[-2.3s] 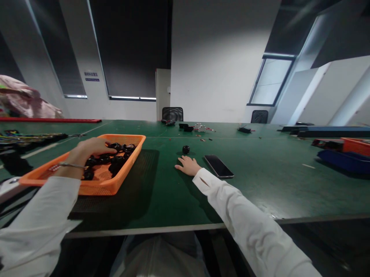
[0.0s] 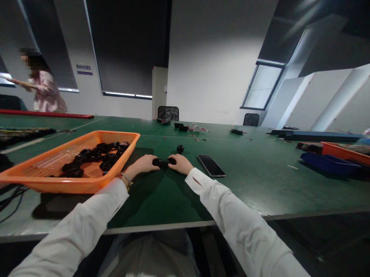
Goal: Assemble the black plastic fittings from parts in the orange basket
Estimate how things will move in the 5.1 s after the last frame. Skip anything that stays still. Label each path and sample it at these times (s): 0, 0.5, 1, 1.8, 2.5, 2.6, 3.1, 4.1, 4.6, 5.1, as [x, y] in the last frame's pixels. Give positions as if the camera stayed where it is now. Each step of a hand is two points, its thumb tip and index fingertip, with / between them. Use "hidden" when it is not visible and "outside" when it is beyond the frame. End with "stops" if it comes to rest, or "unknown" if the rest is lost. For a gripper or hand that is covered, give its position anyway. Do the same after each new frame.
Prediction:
left hand: [158, 168]/[157, 164] [161, 164]/[160, 156] [162, 165]/[162, 159] [163, 163]/[167, 154] [162, 164]/[166, 154] [163, 165]/[166, 155] [163, 165]/[165, 155] stops

